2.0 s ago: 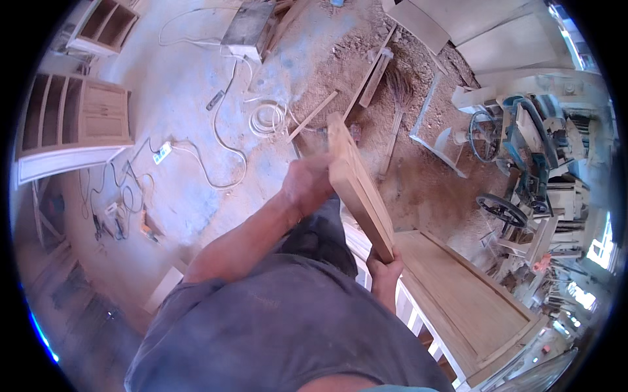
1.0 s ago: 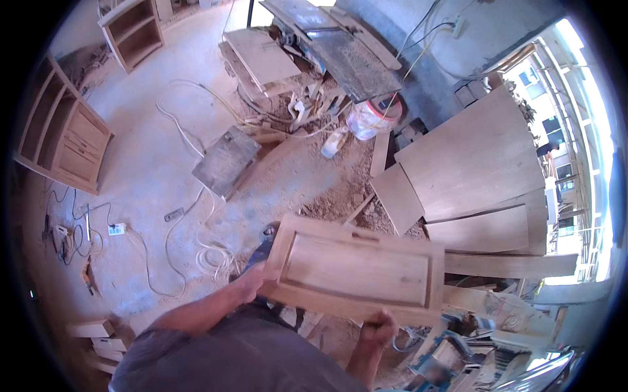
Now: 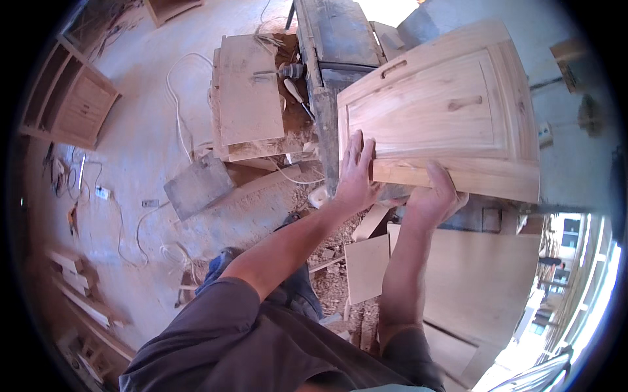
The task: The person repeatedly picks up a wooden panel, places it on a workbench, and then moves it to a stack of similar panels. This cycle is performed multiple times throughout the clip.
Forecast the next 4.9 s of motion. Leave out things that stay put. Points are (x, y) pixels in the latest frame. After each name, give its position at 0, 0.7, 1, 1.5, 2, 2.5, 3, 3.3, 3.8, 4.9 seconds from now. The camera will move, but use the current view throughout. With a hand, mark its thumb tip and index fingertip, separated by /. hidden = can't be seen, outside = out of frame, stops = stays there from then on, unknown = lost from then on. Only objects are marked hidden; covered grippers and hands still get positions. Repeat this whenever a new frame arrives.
wooden cabinet door with dark knot: (437, 118) (400, 70) (403, 72) (402, 65) (399, 62) (395, 53) (383, 28) (370, 18) (262, 67) (96, 297)
left hand: (380, 181)/(368, 139) (370, 130)/(353, 102) (372, 131)/(357, 100) (377, 120)/(354, 89) (374, 116)/(354, 84) (367, 110)/(354, 76) (369, 84)/(348, 55) (353, 64)/(334, 34) (173, 126)/(187, 106) (128, 344)/(123, 333)
right hand: (429, 164)/(435, 161) (391, 99)/(414, 98) (382, 107)/(402, 104) (379, 106)/(382, 104) (378, 98)/(380, 95) (377, 81)/(376, 79) (373, 49)/(378, 47) (373, 28)/(384, 26) (332, 58)/(333, 51) (96, 262)/(95, 261)

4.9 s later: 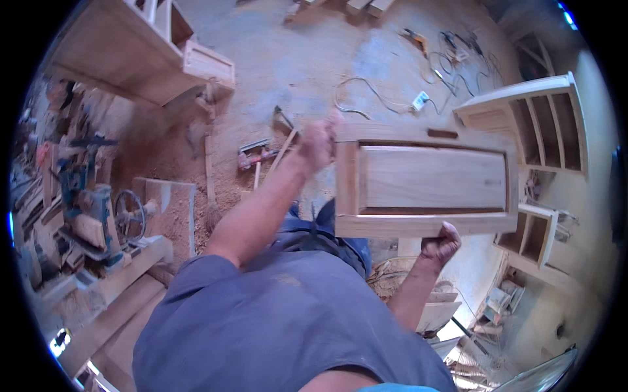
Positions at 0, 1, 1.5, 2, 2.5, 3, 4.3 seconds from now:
wooden cabinet door with dark knot: (428, 179) outside outside outside (179, 26) (172, 47) (168, 41)
pale wooden cabinet door: (209, 65) (209, 65) (209, 65) (209, 65) (209, 65) (207, 61) (192, 64)
left hand: (335, 114)/(352, 123) outside outside (199, 3)/(191, 8) (185, 62)/(176, 71) (188, 60)/(190, 63) (183, 31)/(174, 34)
right hand: (446, 229)/(449, 229) outside outside outside (192, 14)/(184, 15) (177, 36)/(173, 37) (179, 28)/(174, 31)

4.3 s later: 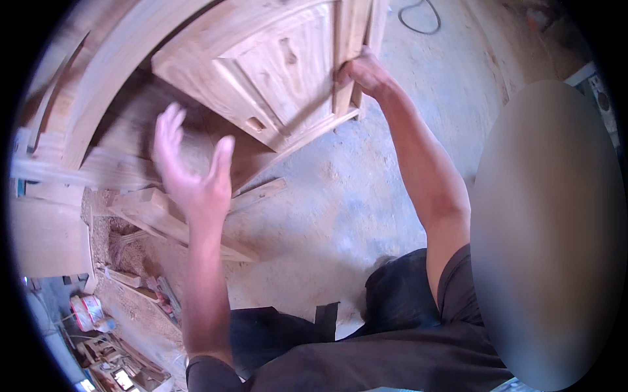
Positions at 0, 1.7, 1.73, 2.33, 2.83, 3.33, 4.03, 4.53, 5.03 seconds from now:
wooden cabinet door with dark knot: (280, 69) (264, 57) (263, 57) (267, 61) (266, 65) (263, 62) (265, 62) (270, 62) (261, 60)
left hand: (222, 138)/(179, 117) (250, 83)/(239, 81) (251, 86)/(237, 81) (268, 94)/(242, 71) (224, 63)/(206, 54) (172, 35)/(188, 31) (186, 23)/(194, 23) (203, 23)/(199, 30) (202, 24)/(203, 28)
right hand: (338, 78)/(333, 63) (332, 112)/(332, 119) (331, 113)/(331, 120) (314, 123)/(311, 127) (305, 132)/(302, 133) (283, 145)/(279, 143) (291, 138)/(283, 140) stops

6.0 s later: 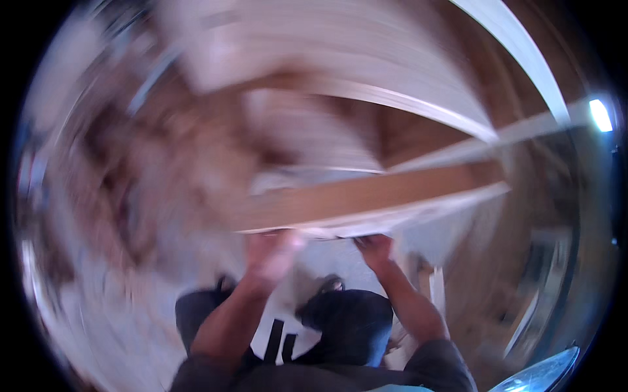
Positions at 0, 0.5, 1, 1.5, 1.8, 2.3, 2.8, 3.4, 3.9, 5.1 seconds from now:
wooden cabinet door with dark knot: (368, 204) (112, 336) hidden hidden hidden hidden hidden hidden hidden hidden
right hand: (374, 236)/(363, 229) (286, 352)/(279, 341) (93, 324)/(100, 324) unknown

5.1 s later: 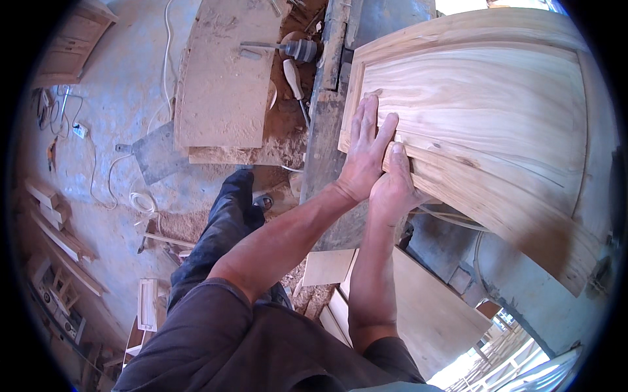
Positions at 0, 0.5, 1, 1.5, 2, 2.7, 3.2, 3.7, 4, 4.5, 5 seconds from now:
wooden cabinet door with dark knot: (466, 118) (469, 106) (472, 78) (473, 21) (343, 14) (93, 266) (81, 279) (82, 309) (88, 306) (99, 327) (114, 335)
left hand: (400, 153)/(394, 115) (404, 139)/(399, 101) (410, 109)/(402, 71) (421, 59)/(412, 17) (148, 98)/(183, 68) (88, 332)/(78, 316) (87, 330)/(80, 317) (85, 349)/(83, 341) (82, 335)/(84, 329) (92, 333)/(97, 333) (110, 338)/(112, 341)
right hand: (394, 149)/(436, 144) (404, 129)/(432, 125) (411, 97)/(441, 95) (425, 31)/(437, 32) (396, 55)/(405, 39) (89, 291)/(92, 259) (73, 281)/(74, 267) (69, 287)/(73, 286) (72, 290)/(77, 288) (83, 311)/(85, 306) (112, 342)/(111, 339)

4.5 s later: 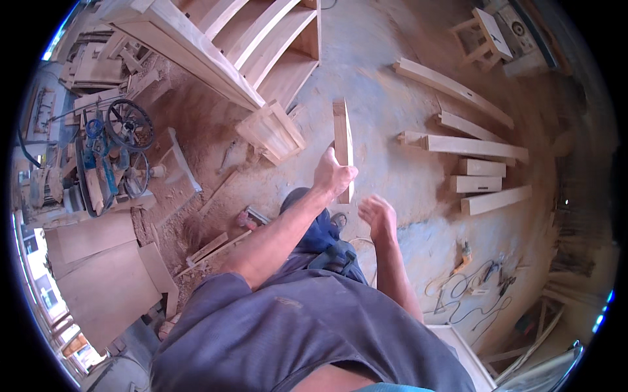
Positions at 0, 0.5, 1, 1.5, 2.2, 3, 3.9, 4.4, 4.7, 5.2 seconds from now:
wooden cabinet door with dark knot: (343, 149) (333, 72) (326, 47) (323, 42) (323, 44) stops
pale wooden cabinet door: (271, 133) (271, 133) (271, 133) (271, 133) (268, 136) (289, 159) (260, 118) (274, 85) stops
left hand: (351, 169)/(342, 152) (329, 94)/(328, 77) (317, 55)/(317, 47) (305, 56)/(299, 51) (235, 140)/(230, 143) (281, 167)/(274, 163) (270, 132)/(260, 137) (278, 99)/(267, 104) (274, 102)/(265, 107) (274, 98)/(270, 107)
right hand: (374, 201)/(371, 196) (333, 67)/(337, 71) (329, 35)/(331, 39) (330, 28)/(331, 26) (290, 127)/(280, 122) (286, 139)/(283, 150) (287, 105)/(279, 100) (296, 74)/(294, 69) stops

